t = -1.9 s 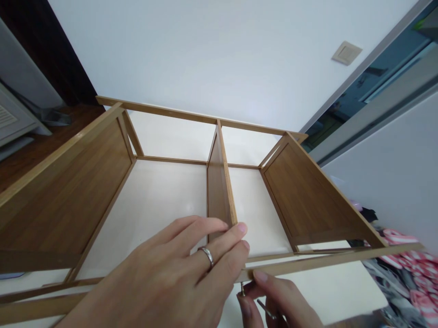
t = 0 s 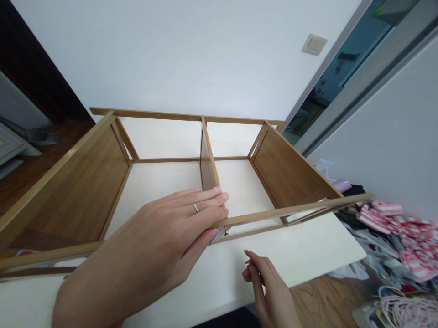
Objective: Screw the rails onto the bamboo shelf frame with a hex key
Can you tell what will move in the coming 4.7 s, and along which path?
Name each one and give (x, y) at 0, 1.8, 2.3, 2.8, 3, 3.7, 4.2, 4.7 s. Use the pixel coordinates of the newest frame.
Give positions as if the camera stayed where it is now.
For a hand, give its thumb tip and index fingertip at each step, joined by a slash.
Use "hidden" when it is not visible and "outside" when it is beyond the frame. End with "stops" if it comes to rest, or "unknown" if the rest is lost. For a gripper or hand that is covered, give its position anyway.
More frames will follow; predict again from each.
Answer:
silver L-shaped hex key: (248, 263) (232, 251) (234, 249) (233, 252) (230, 253) stops
left hand: (213, 226)/(229, 214) (210, 221)/(225, 213) (213, 221)/(222, 217) (215, 219)/(224, 213) stops
right hand: (251, 265)/(243, 254) (229, 273)/(226, 274) (236, 273)/(225, 275) (234, 279)/(227, 280) (230, 278)/(221, 281) (229, 275)/(219, 280) (228, 274)/(216, 275) (227, 279)/(218, 283)

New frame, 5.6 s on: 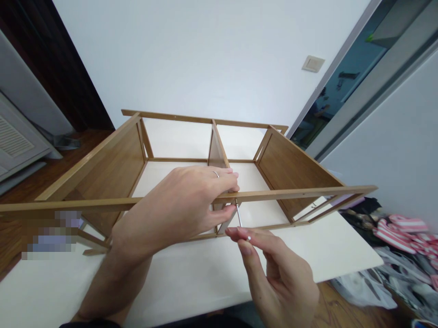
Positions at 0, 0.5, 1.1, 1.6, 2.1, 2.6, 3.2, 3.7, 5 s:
left hand: (229, 200)/(234, 192) (233, 202)/(235, 201) (237, 207)/(235, 210) (236, 208)/(238, 211) (234, 206)/(238, 212) (233, 206)/(238, 210) (227, 204)/(228, 217) (234, 207)/(237, 214) (233, 203)/(238, 207)
right hand: (242, 246)/(238, 237) (241, 243)/(239, 234) (240, 244)/(246, 224) (240, 238)/(239, 245) (244, 245)/(230, 239) (246, 252)/(224, 241) (237, 249)/(228, 240) (249, 253)/(227, 239) (227, 238)/(223, 238)

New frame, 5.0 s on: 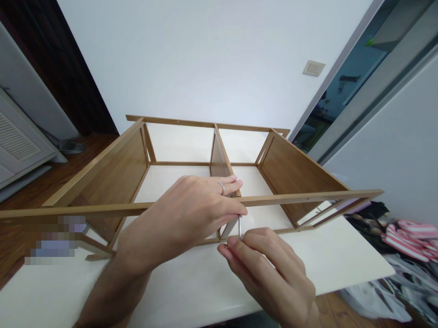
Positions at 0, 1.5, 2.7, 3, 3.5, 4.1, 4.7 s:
right hand: (230, 245)/(226, 245) (234, 244)/(227, 237) (259, 248)/(236, 259) (240, 251)/(228, 250) (247, 244)/(232, 232) (246, 253)/(232, 233) (241, 239)/(235, 237)

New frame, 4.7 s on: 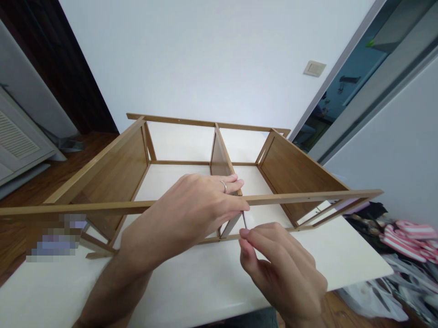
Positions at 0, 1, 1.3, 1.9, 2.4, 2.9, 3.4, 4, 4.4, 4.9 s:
left hand: (238, 206)/(243, 210) (238, 207)/(239, 211) (239, 206)/(243, 209) (236, 205)/(242, 208) (236, 206)/(240, 211) (236, 205)/(239, 213) (236, 204)/(238, 209) (236, 203)/(230, 211) (237, 206)/(236, 214) (236, 206)/(239, 213)
right hand: (242, 238)/(236, 236) (250, 243)/(233, 244) (239, 246)/(227, 236) (237, 248)/(227, 242) (249, 249)/(230, 238) unknown

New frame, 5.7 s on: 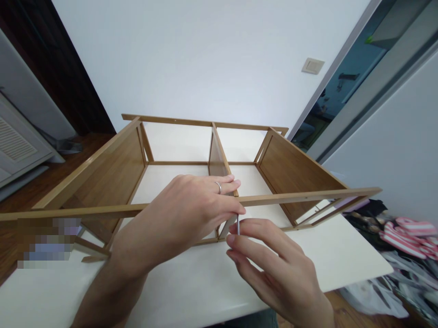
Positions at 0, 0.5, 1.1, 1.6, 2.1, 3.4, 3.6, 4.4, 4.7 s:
left hand: (235, 206)/(239, 215) (235, 207)/(238, 212) (237, 203)/(230, 213) (240, 204)/(232, 214) (231, 202)/(239, 193) (237, 208)/(238, 214) stops
right hand: (236, 247)/(226, 242) (237, 246)/(230, 236) (240, 249)/(233, 231) (244, 240)/(237, 235) (244, 242)/(236, 232) (246, 245)/(235, 230) (249, 239)/(237, 230) (253, 247)/(234, 236) (254, 251)/(230, 242)

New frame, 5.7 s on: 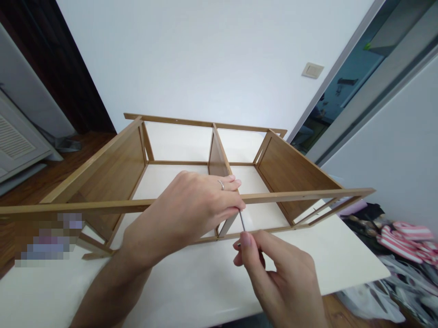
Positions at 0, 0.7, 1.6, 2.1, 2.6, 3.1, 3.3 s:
left hand: (236, 205)/(240, 207) (237, 204)/(238, 208) (231, 200)/(242, 190) (232, 199)/(241, 196) (232, 199)/(226, 204) (233, 200)/(229, 205) (234, 201)/(236, 207)
right hand: (245, 235)/(244, 262) (242, 243)/(238, 237) (243, 236)/(237, 237) (249, 235)/(240, 229) (246, 236)/(243, 239) (244, 228)/(250, 258) (244, 225)/(248, 256)

